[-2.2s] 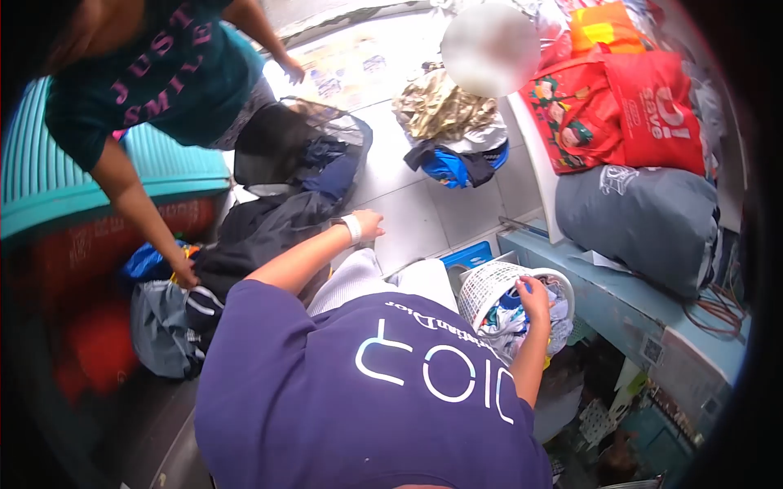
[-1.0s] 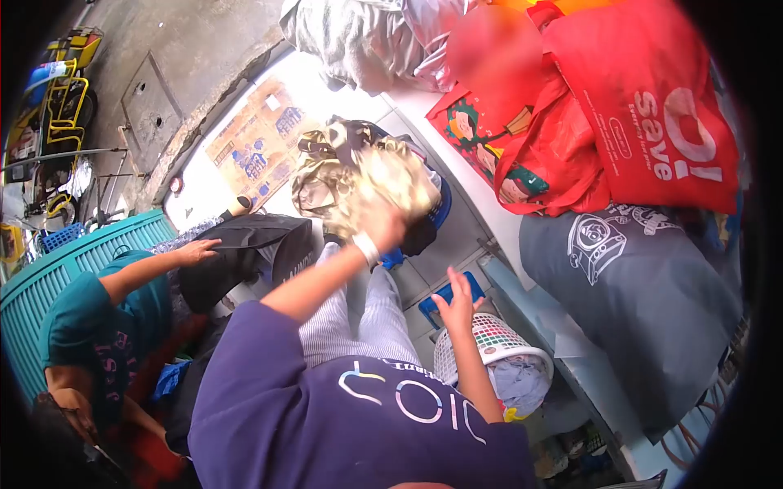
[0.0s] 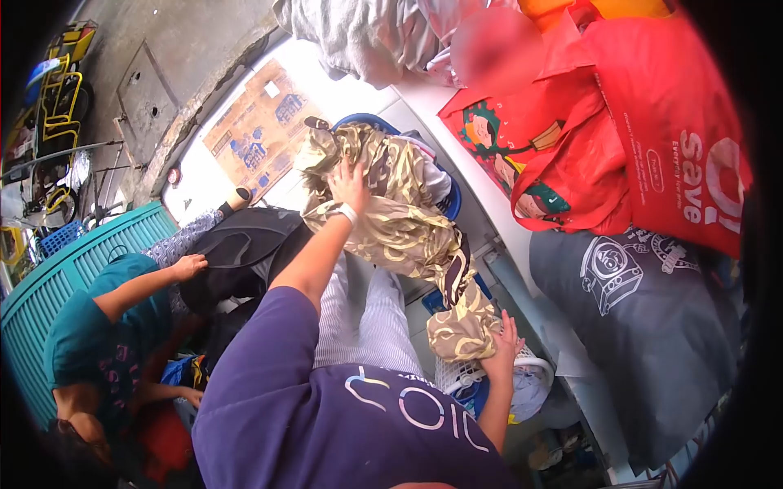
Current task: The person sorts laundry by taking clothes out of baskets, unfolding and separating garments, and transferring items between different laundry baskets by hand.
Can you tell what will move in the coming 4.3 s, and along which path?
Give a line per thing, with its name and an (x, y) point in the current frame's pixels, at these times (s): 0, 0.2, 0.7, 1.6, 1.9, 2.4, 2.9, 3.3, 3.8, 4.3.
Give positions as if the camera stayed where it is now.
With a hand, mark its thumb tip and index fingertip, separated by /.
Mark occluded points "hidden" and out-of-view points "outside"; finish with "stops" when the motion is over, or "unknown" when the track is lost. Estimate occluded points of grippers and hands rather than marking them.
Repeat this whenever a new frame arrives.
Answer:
brown and yellow patterned sheet: (401, 230) (396, 231) (381, 227) (438, 287) (436, 291) (451, 270) (448, 273) (452, 279) (454, 278) (464, 273)
white shirt with dark trim: (434, 181) (434, 181) (434, 181) (434, 181) (434, 181) (372, 182) (333, 194) (284, 190) (400, 8) (400, 8)
left hand: (367, 189)/(364, 170) (379, 207)/(370, 166) (399, 280)/(398, 274) (457, 319)/(447, 321) (456, 283)/(457, 280) (334, 194)/(340, 183) (261, 215)/(274, 186) (224, 123)/(258, 101) (421, 32)/(418, 38) (374, 235)/(368, 233)
right hand: (471, 347)/(482, 332) (469, 343)/(479, 328) (440, 325)/(446, 304) (455, 344)/(470, 317) (450, 333)/(463, 316) (474, 313)/(474, 306) (470, 306)/(474, 296) (466, 302)/(472, 291) (466, 308)/(472, 300) (491, 323)/(483, 315)

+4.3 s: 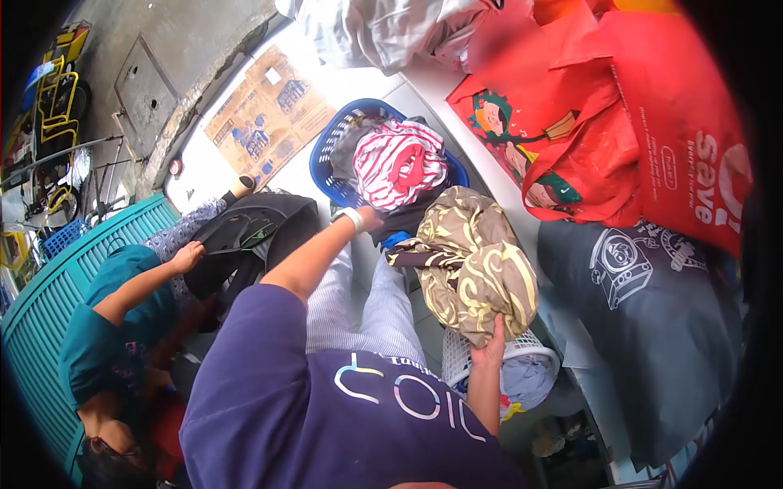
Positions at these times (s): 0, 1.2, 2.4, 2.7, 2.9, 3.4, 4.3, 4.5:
brown and yellow patterned sheet: (473, 263) (471, 265) (455, 387) (440, 394) (432, 395) (442, 396) (517, 367) (498, 347)
red and white striped shirt: (399, 164) (275, 169) (393, 257) (505, 367) (546, 431) (517, 394) stops
left hand: (382, 223)/(375, 220) (242, 187)/(249, 180) (359, 340)/(389, 311) (515, 488)/(536, 472) outside (475, 373)/(474, 354) (349, 255)/(347, 250) (362, 236)/(360, 232)
right hand: (500, 314)/(492, 305) (498, 313)/(490, 304) (458, 406)/(456, 389) (441, 408)/(439, 394) (436, 409)/(432, 395) (442, 409)/(438, 396) (511, 413)/(514, 399) (485, 382)/(499, 379)

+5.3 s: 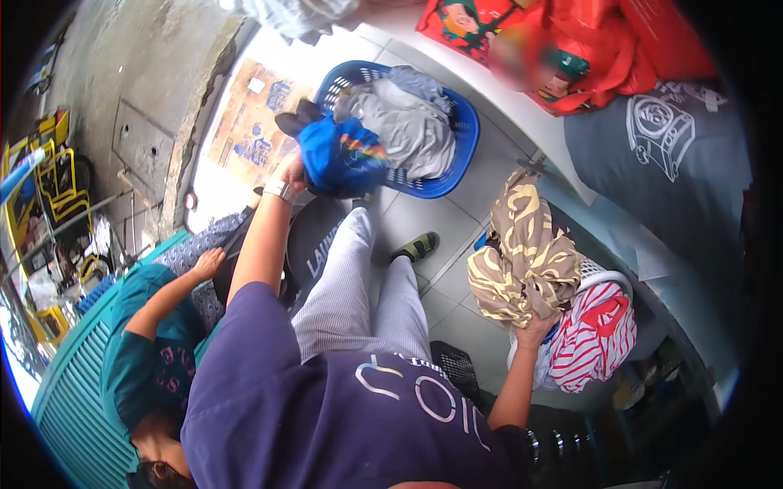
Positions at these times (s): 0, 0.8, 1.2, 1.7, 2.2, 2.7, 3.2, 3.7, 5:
brown and yellow patterned sheet: (526, 257) (514, 256) (520, 251) (522, 241) stops
blue and black garment: (339, 153) (268, 323) hidden hidden hidden hidden hidden hidden hidden
light grey garment: (410, 132) (410, 132) (410, 132) (401, 129) (434, 192) (429, 167) (443, 155) (492, 194) (430, 160)
maroon jersey: hidden hidden hidden hidden hidden hidden (417, 121) (441, 144) (386, 108)
yellow and grey garment: hidden hidden hidden hidden (363, 117) (363, 117) (372, 126) (399, 169) (389, 178)
left hand: (318, 139)/(331, 136) (254, 301)/(251, 298) (353, 222)/(347, 205) (402, 145)/(403, 142) (458, 247)/(456, 249) (414, 137)/(407, 138) (432, 166)/(427, 149) (476, 222)/(468, 207) (415, 148)/(406, 128)
right hand: (512, 308)/(533, 291) (518, 299)/(533, 280) (517, 299)/(532, 282) (518, 294)/(532, 280) (519, 296)/(535, 279) (520, 297)/(533, 284) (526, 290)/(542, 276) (524, 288)/(537, 273) (519, 294)/(533, 280)

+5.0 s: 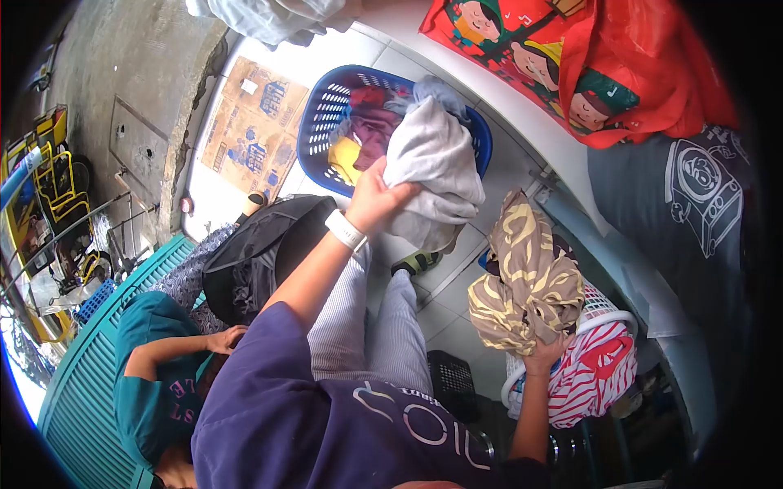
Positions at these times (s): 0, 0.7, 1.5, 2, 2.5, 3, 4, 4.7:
brown and yellow patterned sheet: (527, 279) (526, 280) (561, 404) (599, 429) (584, 415) outside (241, 312) (236, 305)
light grey garment: (433, 171) (435, 155) stops
blue laundry basket: (391, 134) (407, 152) (441, 180) stops
left hand: (410, 183)/(401, 155) (326, 150)/(318, 126) (355, 227)/(347, 209) (393, 261)/(390, 246) (376, 284)/(368, 269) outside (284, 323)/(276, 314) (364, 192)/(350, 183)
right hand: (519, 337)/(534, 324) (520, 337)/(536, 323) (546, 429)/(566, 426) (595, 470)/(602, 464) (598, 424)/(613, 421) (576, 475)/(577, 453) (526, 338)/(523, 328) (498, 238)/(515, 232)

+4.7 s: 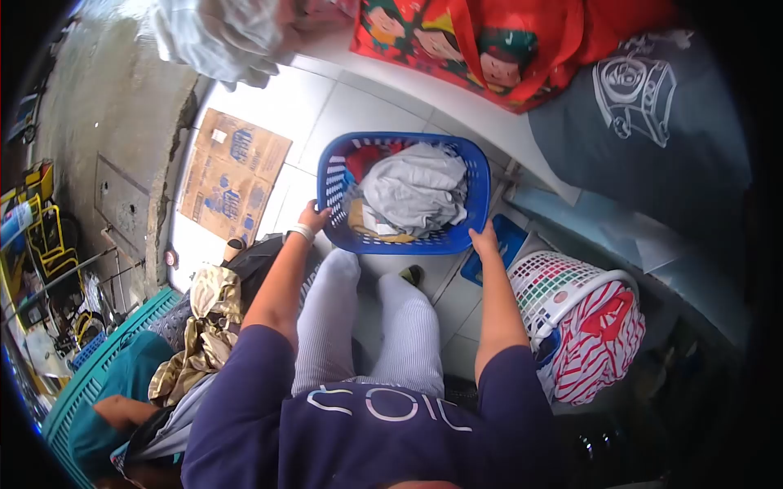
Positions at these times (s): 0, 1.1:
light grey garment: (414, 188) (414, 332)
yellow and grey garment: (372, 222) (336, 354)
blue laundry basket: (403, 193) (391, 325)
left hand: (332, 209)/(318, 204) (277, 351)/(282, 344)
right hand: (469, 229)/(486, 221) (462, 378)/(469, 370)

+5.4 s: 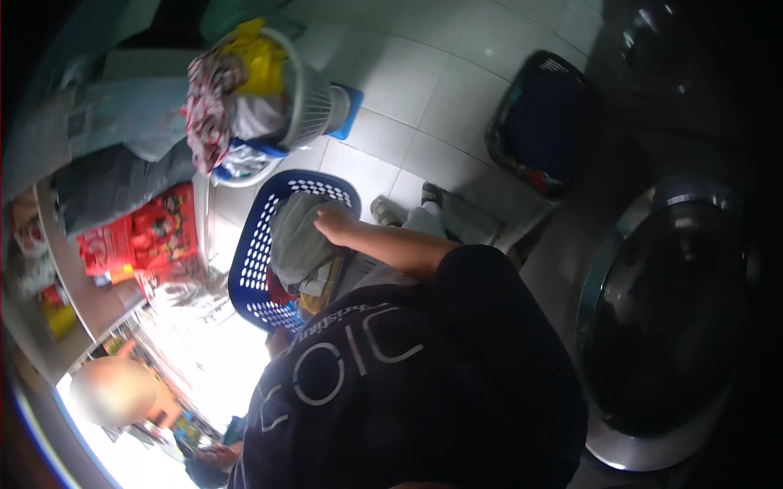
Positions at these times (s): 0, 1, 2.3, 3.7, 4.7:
light grey garment: (303, 235) (217, 262) (196, 95) (155, 446) (155, 446)
maroon jersey: hidden (208, 318) (232, 166) (170, 448) (285, 351)
yellow and grey garment: (318, 284) (211, 323) hidden (180, 272) (180, 272)
blue laundry basket: (291, 251) (267, 304) (271, 284) (287, 316) (280, 324)
left hand: (287, 332)/(285, 328) (279, 343)/(278, 342) (288, 344)/(285, 341) (296, 341)/(295, 340) (304, 359)/(307, 357)
right hand: (321, 227)/(321, 225) (214, 290)/(182, 275) (213, 135)/(191, 142) (122, 462)/(118, 459) (284, 329)/(285, 313)

